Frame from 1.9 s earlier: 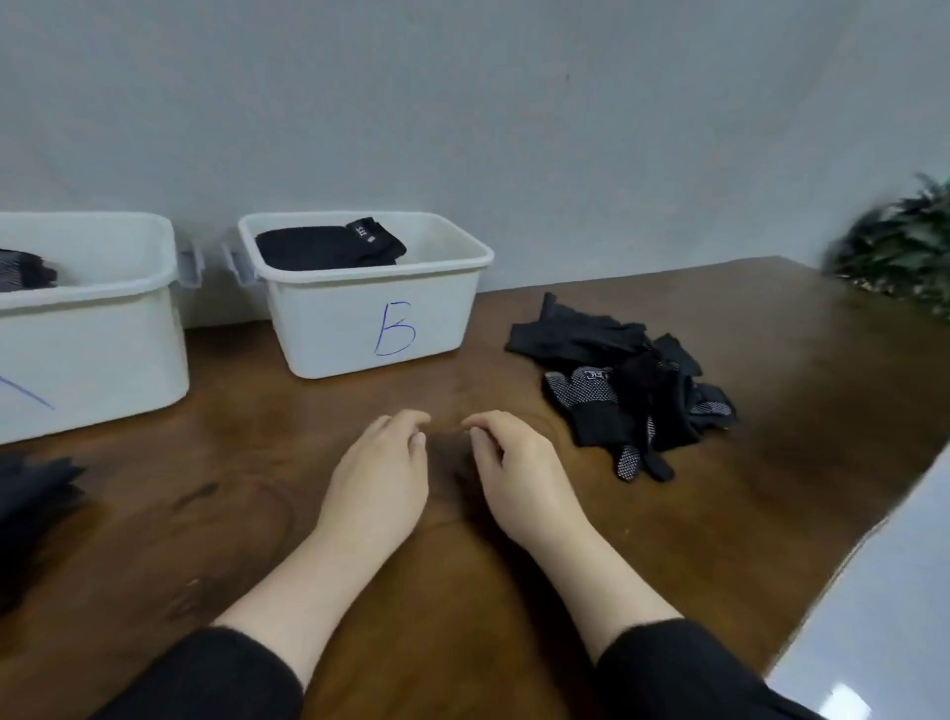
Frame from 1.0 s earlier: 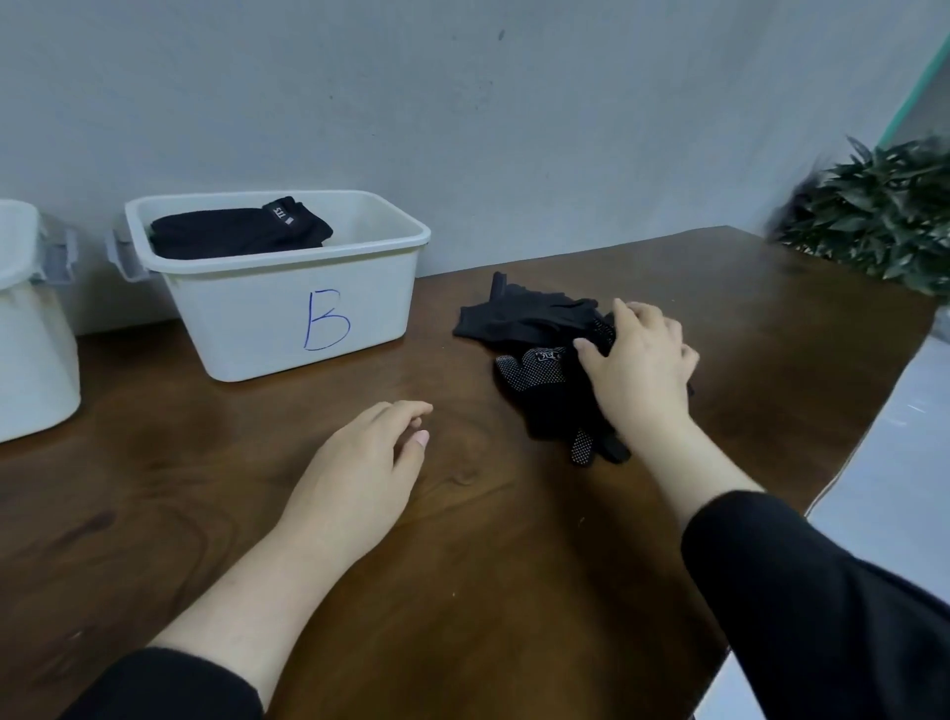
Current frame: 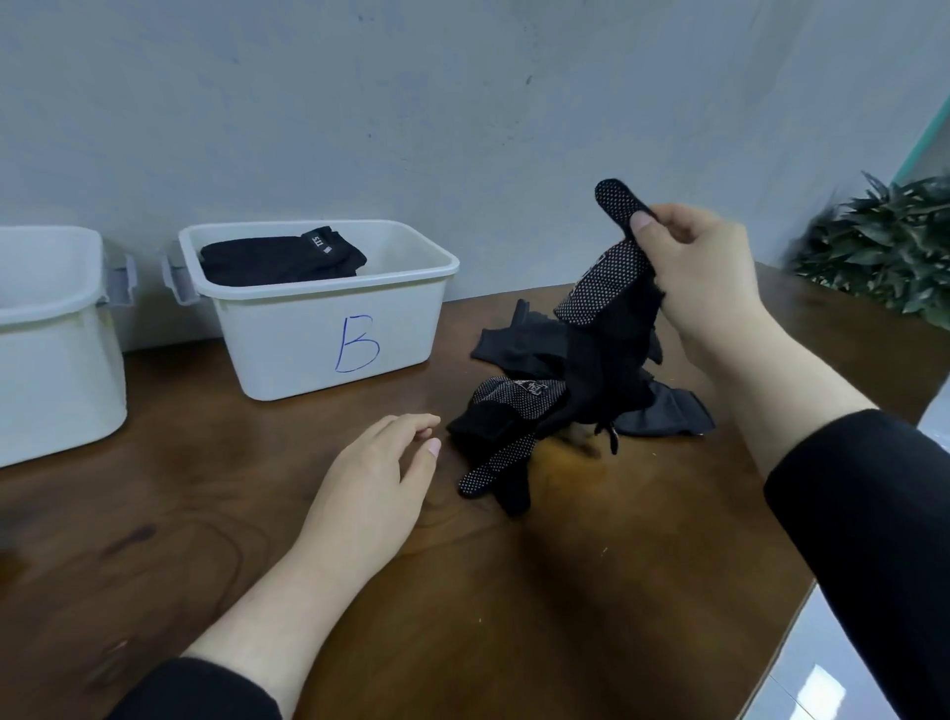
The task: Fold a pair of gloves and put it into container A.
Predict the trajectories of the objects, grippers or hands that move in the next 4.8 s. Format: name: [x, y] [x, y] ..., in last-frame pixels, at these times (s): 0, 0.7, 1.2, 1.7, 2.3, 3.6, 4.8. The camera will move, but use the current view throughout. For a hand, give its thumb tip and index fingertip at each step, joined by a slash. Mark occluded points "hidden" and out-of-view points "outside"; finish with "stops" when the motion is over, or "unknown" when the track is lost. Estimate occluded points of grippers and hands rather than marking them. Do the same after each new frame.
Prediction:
black dotted-grip glove: [612, 290] [539, 325] [499, 344] [426, 320] [311, 421] [262, 489] [268, 495]
left hand: [429, 435]/[438, 413] [489, 367]/[469, 318] [476, 334]/[478, 375] [393, 298]/[405, 343] [297, 360]/[327, 392] [218, 536]/[249, 508] [430, 502]/[440, 492]
right hand: [643, 210]/[625, 226] [545, 268]/[548, 300] [519, 409]/[519, 361] [536, 375]/[521, 357] [342, 385]/[314, 345] [296, 553]/[294, 562] [547, 400]/[536, 391]

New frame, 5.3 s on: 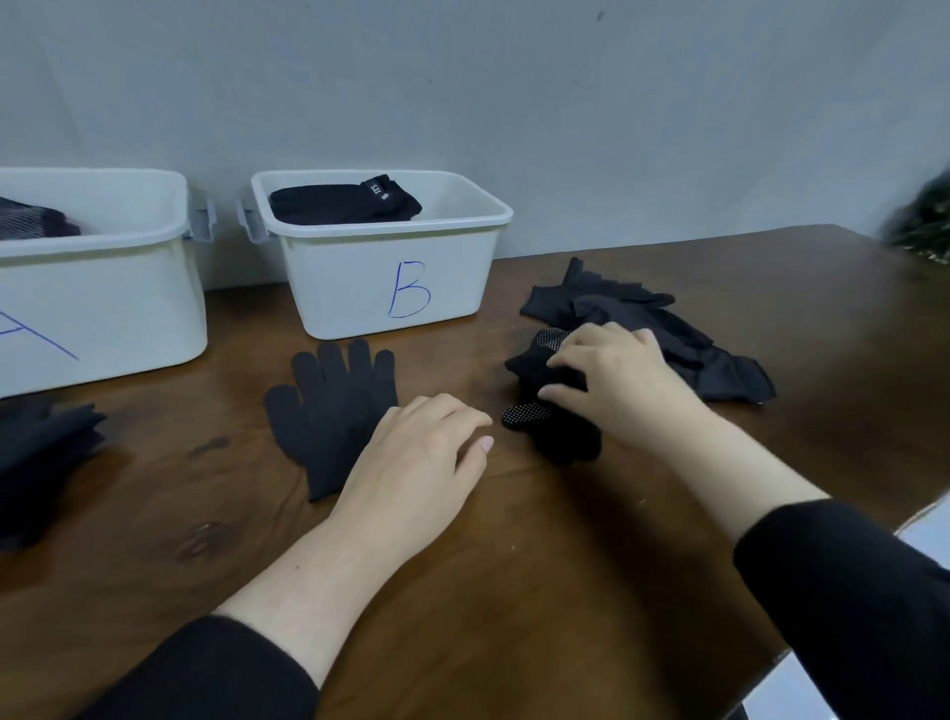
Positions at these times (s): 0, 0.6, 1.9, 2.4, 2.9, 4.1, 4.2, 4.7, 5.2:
black dotted-grip glove: [557, 364] [579, 280] [284, 239] [331, 415] [348, 418] stops
left hand: [485, 429]/[491, 412] [461, 414]/[468, 399] [148, 389]/[170, 370] [284, 444]/[285, 424] [300, 357]/[307, 343] [300, 349]/[304, 332] [298, 341]/[304, 330] [333, 334]/[331, 346] [320, 354]/[319, 363]
right hand: [539, 381]/[548, 353] [620, 230]/[605, 243] [338, 205]/[321, 210] [363, 492]/[344, 481] [353, 433]/[346, 403] [349, 438]/[344, 412] [358, 427]/[353, 402] [348, 440]/[346, 412] [364, 473]/[359, 454]

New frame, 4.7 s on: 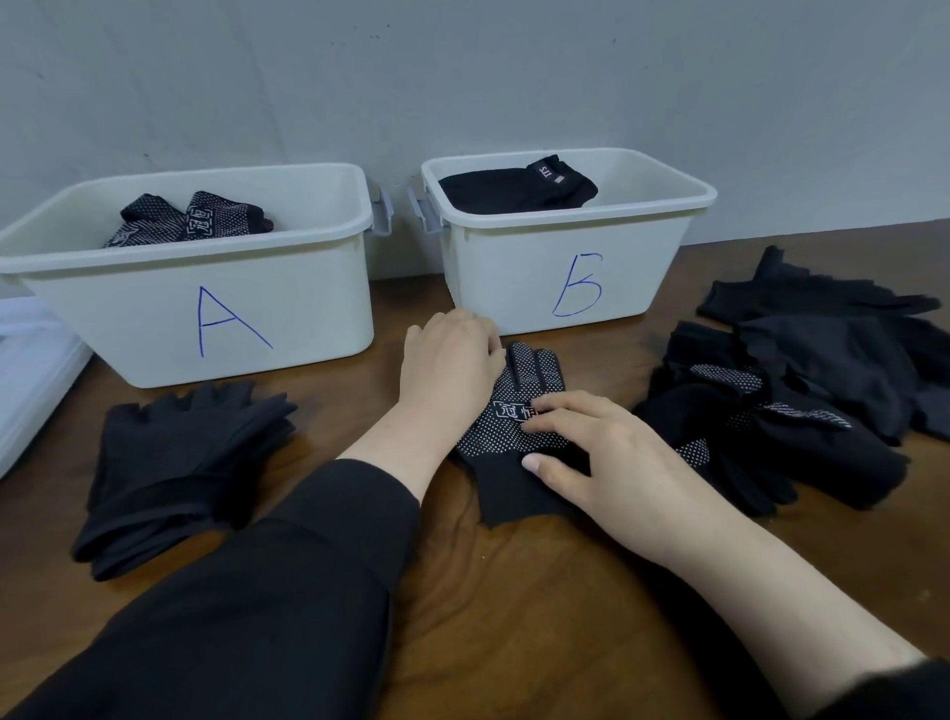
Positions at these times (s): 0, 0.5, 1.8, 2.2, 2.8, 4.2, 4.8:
black dotted-grip glove: hidden hidden [503, 450] [498, 443] [502, 431] [493, 415] [419, 379]
black dotted-grip glove: [512, 428] [515, 428] [505, 428] [500, 425] [505, 414] [505, 415] [433, 379]
left hand: [498, 333]/[494, 345] [491, 356]/[488, 365] [487, 467]/[470, 482] [475, 452]/[478, 397] [489, 475]/[494, 414] [439, 408]/[456, 409] [395, 347]/[418, 338]
right hand: [524, 457]/[517, 423] [552, 503]/[540, 477] [532, 461]/[547, 460] [530, 453]/[525, 414] [534, 454]/[518, 437] [484, 416]/[482, 404] [425, 366]/[431, 358]

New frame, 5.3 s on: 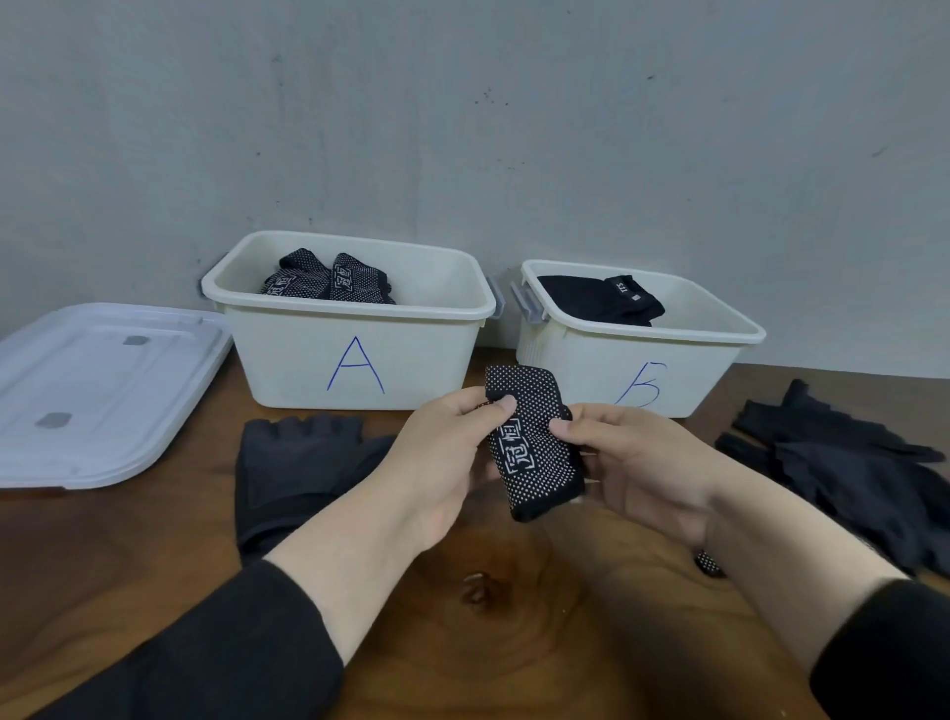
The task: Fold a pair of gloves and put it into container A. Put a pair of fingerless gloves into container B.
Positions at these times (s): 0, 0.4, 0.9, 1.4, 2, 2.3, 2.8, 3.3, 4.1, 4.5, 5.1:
black dotted-grip glove: [531, 441] [523, 374] [380, 219] [273, 271] [293, 271] stops
black dotted-grip glove: [531, 441] [523, 374] [380, 219] [273, 271] [293, 271] stops
black fingerless glove: [868, 493] [868, 493] [868, 493] [868, 493] [868, 493] [868, 493] [868, 493] [868, 493] [853, 502] [913, 444] [917, 382]
left hand: [509, 401]/[523, 395] [429, 313]/[440, 316] [231, 264]/[246, 261] [187, 274]/[216, 237] [256, 244]/[274, 227] [509, 442]/[528, 419] [629, 505]/[643, 474] [742, 534]/[744, 499] [799, 550]/[785, 499] [781, 511]/[772, 481] [692, 493]/[693, 456]
right hand: [551, 428]/[528, 435] [544, 363]/[518, 370] [402, 212]/[394, 216] [274, 250]/[300, 230] [370, 261]/[366, 285] [538, 500]/[524, 485] [713, 505]/[705, 487] [785, 523]/[774, 502] [904, 485]/[905, 479] outside outside

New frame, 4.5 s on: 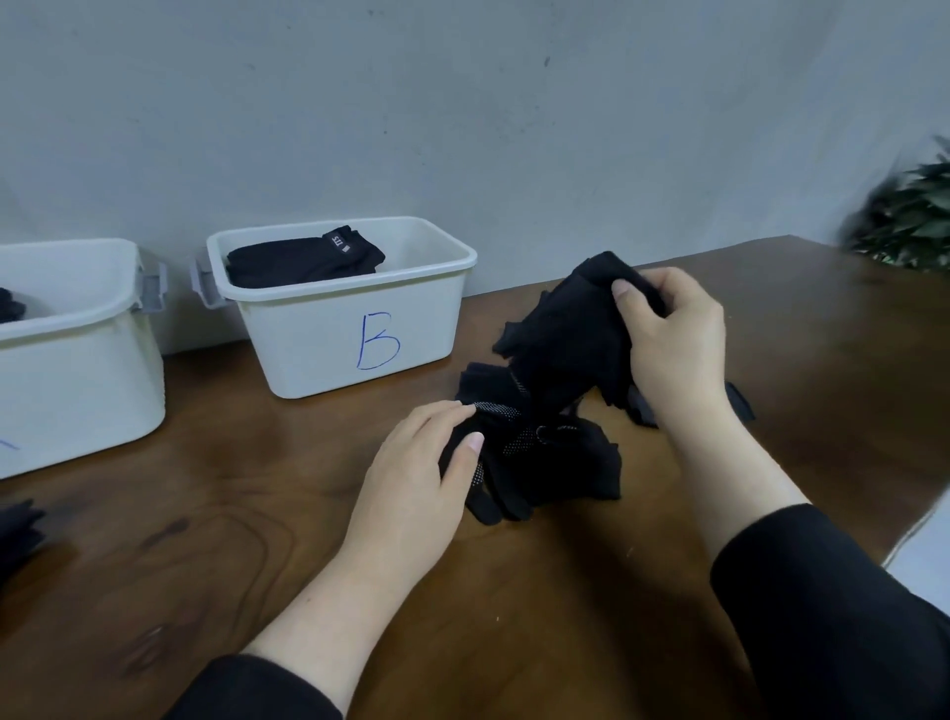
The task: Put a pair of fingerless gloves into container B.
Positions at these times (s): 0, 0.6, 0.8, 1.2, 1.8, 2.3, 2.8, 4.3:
black fingerless glove: [576, 330] [521, 275] [520, 273] [552, 277] [417, 296] [246, 461] [234, 487] [233, 523]
black fingerless glove: outside outside outside outside outside outside outside [261, 369]
left hand: [472, 430]/[476, 402] [374, 446]/[378, 406] [423, 433]/[424, 398] [527, 377]/[535, 411] [366, 340]/[410, 359] [183, 518]/[192, 466] [86, 522]/[76, 539] [153, 576]/[206, 524]
right hand: [625, 281]/[618, 290] [527, 178]/[525, 139] [529, 183]/[529, 152] [585, 193]/[581, 170] [489, 252]/[489, 211] [277, 506]/[299, 536] [207, 563]/[220, 536] [225, 309]/[180, 313]

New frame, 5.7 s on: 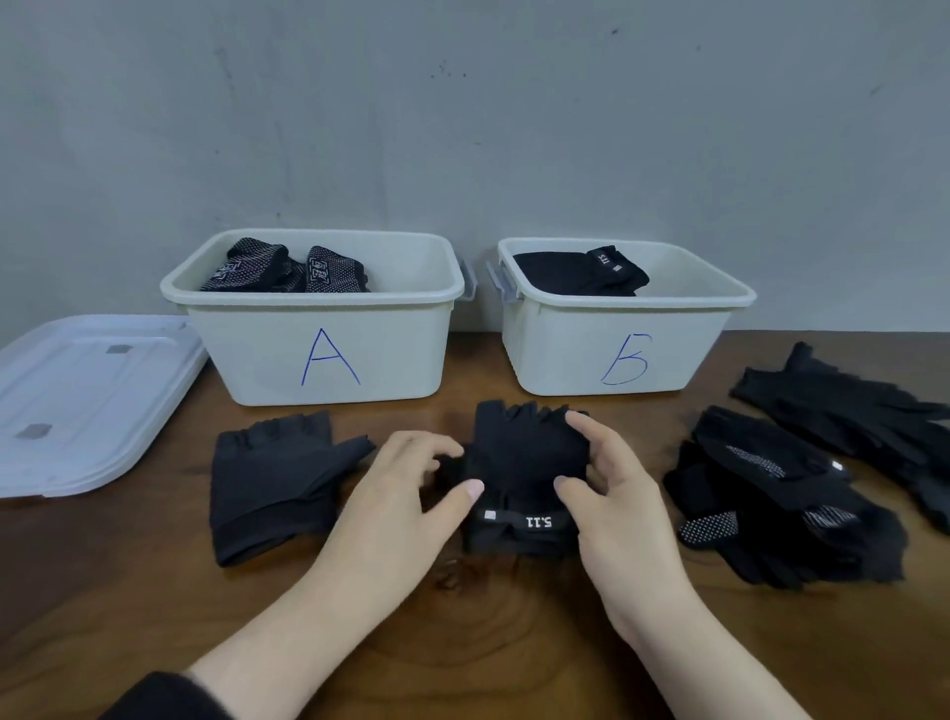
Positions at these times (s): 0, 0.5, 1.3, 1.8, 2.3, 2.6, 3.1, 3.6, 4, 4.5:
black fingerless glove: [520, 487] [531, 465] [601, 408] [678, 194] [589, 277] [566, 282] [562, 292] [583, 276] stops
black fingerless glove: [524, 475] [534, 454] [601, 405] [678, 187] [589, 272] [566, 278] [562, 287] [583, 272] stops
left hand: [477, 478]/[470, 446] [514, 479]/[483, 420] [523, 358]/[518, 316] [511, 281]/[523, 258] [531, 301]/[542, 286] [534, 310]/[544, 303] [530, 320]/[542, 304] [626, 403]/[631, 396] [689, 514]/[698, 467] [790, 544]/[777, 472]
right hand: [565, 482]/[559, 416] [571, 464]/[588, 398] [637, 372]/[611, 373] [690, 144]/[674, 146] [604, 231]/[617, 210] [575, 281]/[557, 261] [554, 279]/[541, 279] [666, 324]/[687, 363] [762, 524]/[748, 528] [874, 506]/[857, 493]

